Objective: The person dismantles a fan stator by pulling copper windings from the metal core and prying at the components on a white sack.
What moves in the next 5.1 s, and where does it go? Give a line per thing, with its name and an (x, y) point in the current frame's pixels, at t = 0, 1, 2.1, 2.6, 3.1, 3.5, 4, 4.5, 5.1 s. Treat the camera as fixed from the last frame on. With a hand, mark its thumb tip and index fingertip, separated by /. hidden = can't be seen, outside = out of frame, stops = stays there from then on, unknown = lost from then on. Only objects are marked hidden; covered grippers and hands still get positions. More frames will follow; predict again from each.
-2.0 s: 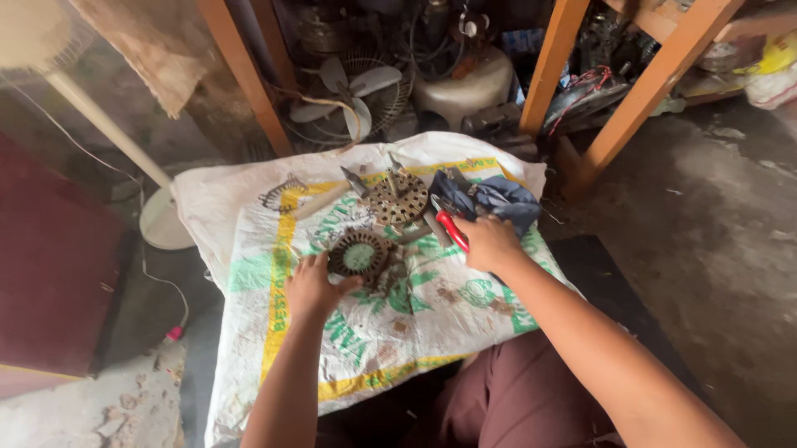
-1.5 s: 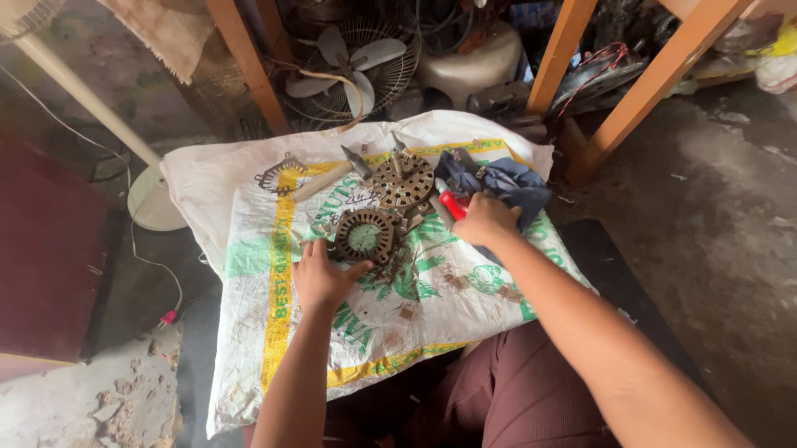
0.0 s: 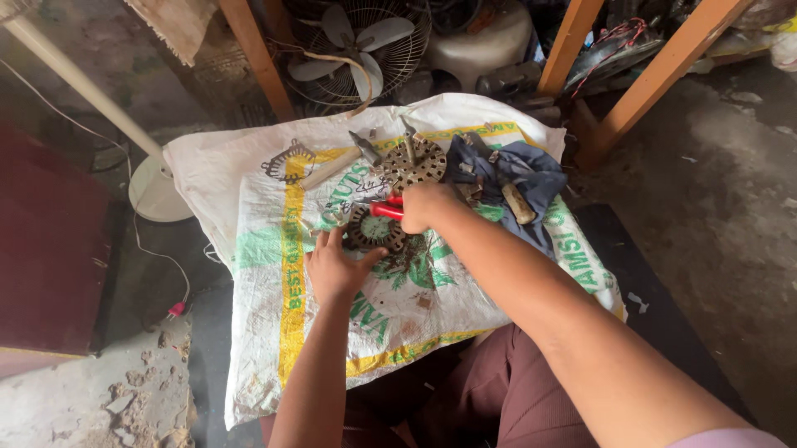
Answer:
slotted metal stator core: (375, 229) (376, 228) (377, 226) (381, 219) (381, 218) (391, 205) (387, 195) (391, 192) (387, 218)
red-handled pliers: (386, 208) (386, 208) (440, 201) (509, 175) stops
short flat brownish strip: (431, 200) (431, 200) (431, 200) (431, 200) (422, 195) (425, 197) (423, 199) (415, 200) (416, 220)
left hand: (386, 255)/(343, 230) (389, 253)/(343, 226) (364, 251)/(346, 220) (389, 249)/(372, 228) (393, 241)/(369, 228) (403, 224)/(372, 217) (396, 201)/(371, 205) (392, 177)/(367, 190) (398, 250)/(388, 231)
right hand: (417, 223)/(415, 208) (422, 226)/(414, 204) (472, 220)/(466, 198) (466, 206)/(447, 182) (434, 205)/(435, 204) (439, 204)/(439, 204) (443, 204)/(441, 201) (431, 209)/(432, 208) (432, 217)/(432, 214)

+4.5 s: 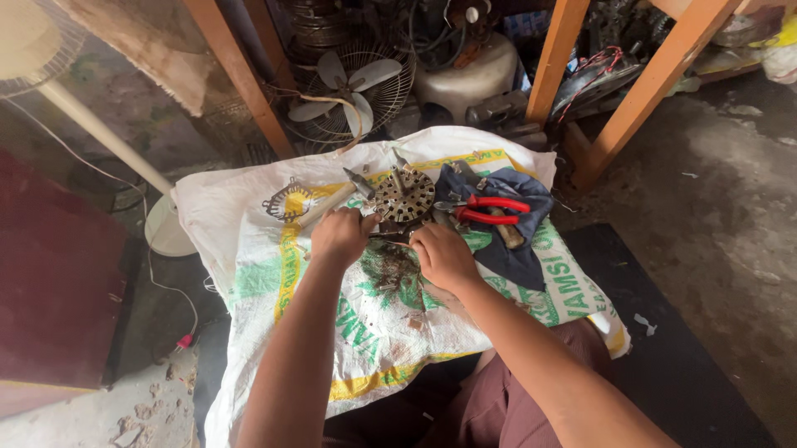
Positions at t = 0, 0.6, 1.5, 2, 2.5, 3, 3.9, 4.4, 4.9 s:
slotted metal stator core: (380, 229) (377, 253) (345, 215) (332, 215) (362, 227) (377, 242) (404, 245) (369, 236) (372, 254)
short flat brownish strip: (406, 235) (408, 254) (406, 256) (372, 263) hidden hidden hidden (415, 230) (409, 254)
left hand: (379, 215)/(357, 227) (388, 284)/(378, 267) (354, 217)/(343, 227) (329, 207)/(323, 218) (371, 245)/(357, 236) (379, 275)/(379, 251) (412, 260)/(401, 247) (341, 214)/(350, 227) (347, 229)/(340, 255)
right hand: (417, 244)/(418, 243) (420, 252)/(419, 249) (409, 258)/(412, 251) (387, 268)/(374, 253) (380, 272)/(365, 260) (384, 270)/(392, 262) (389, 274)/(395, 273) (419, 242)/(407, 228) (400, 274)/(403, 263)

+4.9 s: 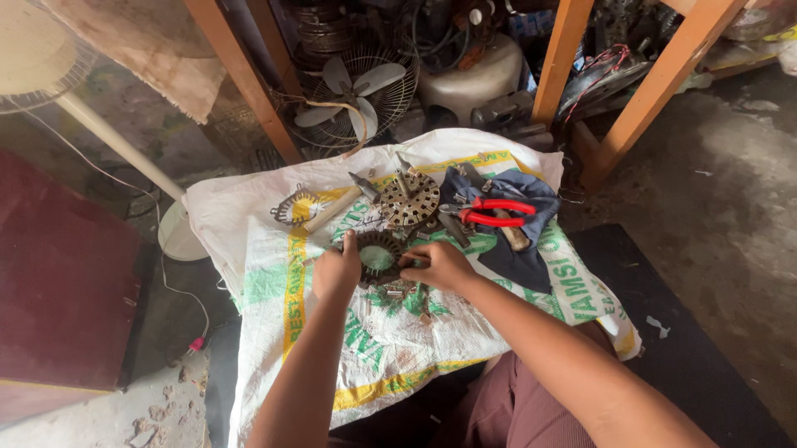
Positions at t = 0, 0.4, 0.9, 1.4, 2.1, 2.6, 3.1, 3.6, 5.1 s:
slotted metal stator core: (375, 258) (374, 262) (371, 263) (367, 265) (366, 263) (379, 263) (378, 266) (382, 266) (398, 265)
short flat brownish strip: (411, 258) (403, 257) (392, 259) (386, 258) (380, 272) (399, 237) (409, 257) (409, 247) (427, 241)
left hand: (350, 233)/(343, 259) (353, 266)/(340, 245) (372, 300)/(332, 252) (373, 300)/(330, 252) (367, 298)/(331, 255) (370, 300)/(333, 256) (370, 265)/(345, 254) (371, 268)/(351, 257) (386, 247)/(379, 240)
right hand: (403, 277)/(405, 267) (397, 281)/(404, 263) (381, 283)/(383, 270) (376, 279)/(384, 266) (395, 288)/(379, 274) (400, 245)/(397, 229) (409, 259)/(411, 254) (409, 243)/(405, 242) (433, 236)/(432, 237)

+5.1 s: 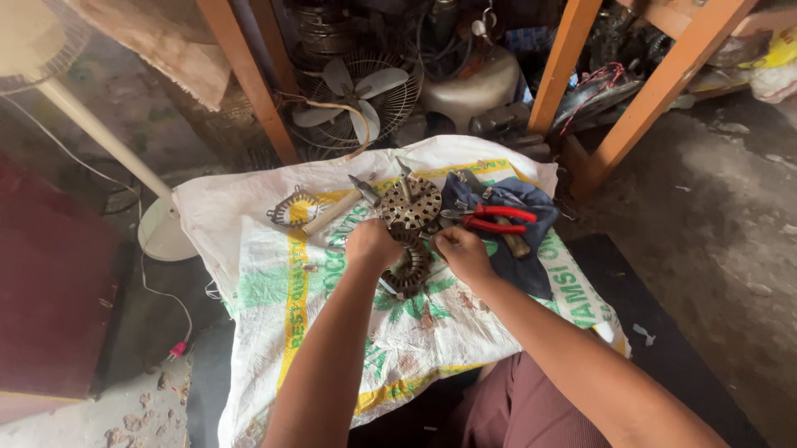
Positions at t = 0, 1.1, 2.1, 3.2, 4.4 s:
slotted metal stator core: (402, 264) (395, 276) (399, 279) (399, 281) (399, 286)
short flat brownish strip: (430, 240) (435, 257) (411, 266) (412, 273) (405, 260)
left hand: (390, 245)/(383, 238) (381, 261)/(377, 253) (393, 244)/(376, 248) (391, 247)/(377, 251) (389, 250)/(376, 254)
right hand: (436, 236)/(435, 236) (436, 257)/(435, 252) (416, 268)/(421, 265) (414, 279)/(423, 274) (404, 257)/(424, 264)

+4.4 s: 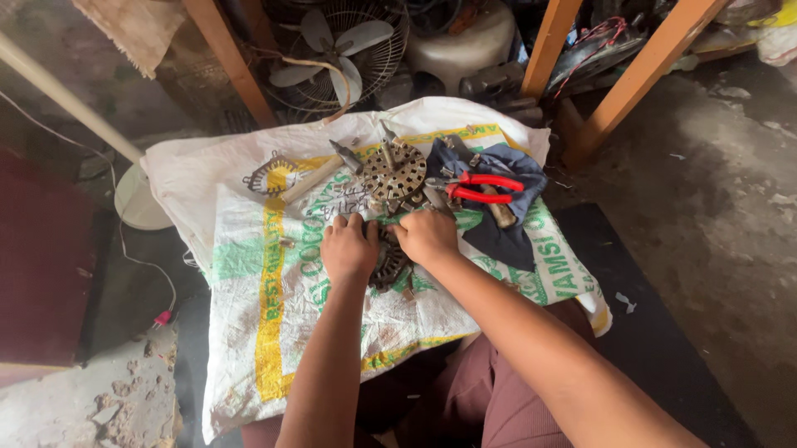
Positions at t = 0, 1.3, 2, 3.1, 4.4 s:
short flat brownish strip: (390, 231) (386, 228) (396, 245) (377, 227) (389, 256)
left hand: (373, 220)/(359, 224) (371, 219)/(362, 223) (399, 285)/(361, 216) (364, 225)/(365, 221) (363, 220)/(359, 221)
right hand: (388, 228)/(410, 235) (388, 229)/(405, 234) (395, 245)/(417, 247) (375, 230)/(395, 232) (391, 251)/(407, 254)

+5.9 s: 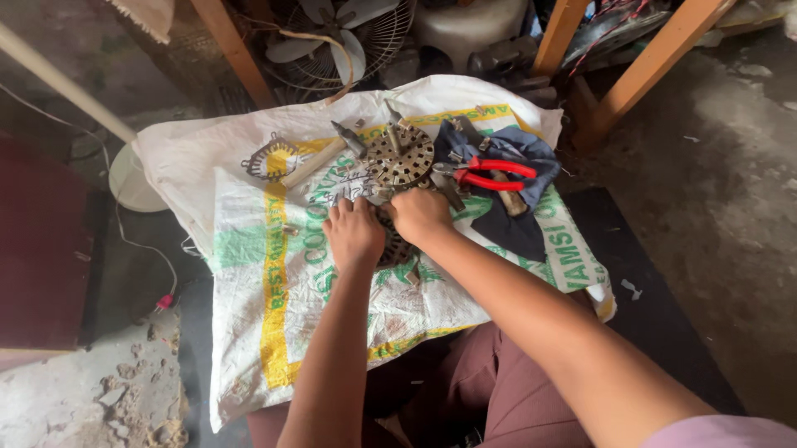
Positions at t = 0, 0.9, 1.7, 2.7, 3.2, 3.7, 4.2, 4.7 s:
long metal file: (447, 189) (447, 189) (447, 189) (447, 189) (447, 189) (447, 189) (460, 156) (517, 151)
short flat brownish strip: hidden hidden hidden (402, 237) (416, 222) (431, 205) stops
left hand: (370, 206)/(364, 209) (372, 205)/(365, 207) (370, 206)/(363, 207) (370, 205)/(364, 207) (370, 207)/(363, 209) (370, 207)/(363, 207) (371, 207)/(365, 209) (375, 223)/(367, 208)
right hand: (385, 209)/(403, 217) (398, 234)/(415, 241) (386, 204)/(402, 213) (402, 237)/(419, 243) (396, 208)/(411, 216) (450, 209)/(463, 196) (476, 163)/(473, 172) (529, 64)/(550, 80)

